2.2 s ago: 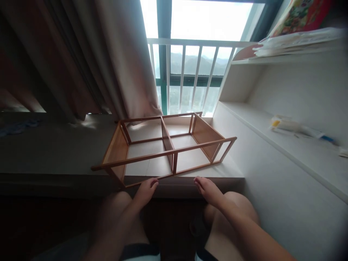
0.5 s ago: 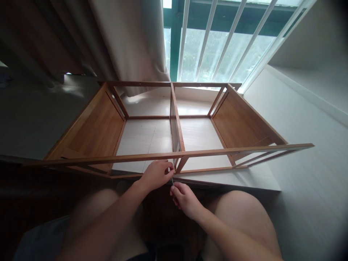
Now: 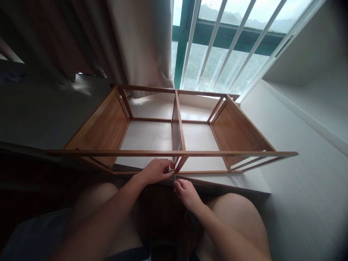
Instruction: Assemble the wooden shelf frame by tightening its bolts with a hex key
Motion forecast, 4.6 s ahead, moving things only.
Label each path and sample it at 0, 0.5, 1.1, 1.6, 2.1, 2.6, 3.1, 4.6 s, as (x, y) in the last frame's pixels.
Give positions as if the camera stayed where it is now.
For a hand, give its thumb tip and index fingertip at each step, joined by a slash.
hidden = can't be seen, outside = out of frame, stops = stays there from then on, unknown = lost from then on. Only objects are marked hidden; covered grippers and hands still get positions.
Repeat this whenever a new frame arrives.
left hand: (172, 173)/(172, 170) (173, 174)/(172, 170) (173, 174)/(172, 171) (173, 174)/(172, 171) (173, 174)/(172, 171) (173, 173)/(173, 170) (173, 174)/(172, 171) (172, 180)/(171, 181)
right hand: (175, 181)/(176, 192) (175, 182)/(176, 193) (175, 181)/(175, 192) (174, 180)/(173, 192) (175, 180)/(176, 189) (175, 181)/(173, 189) (172, 183)/(172, 186) (176, 178)/(163, 192)

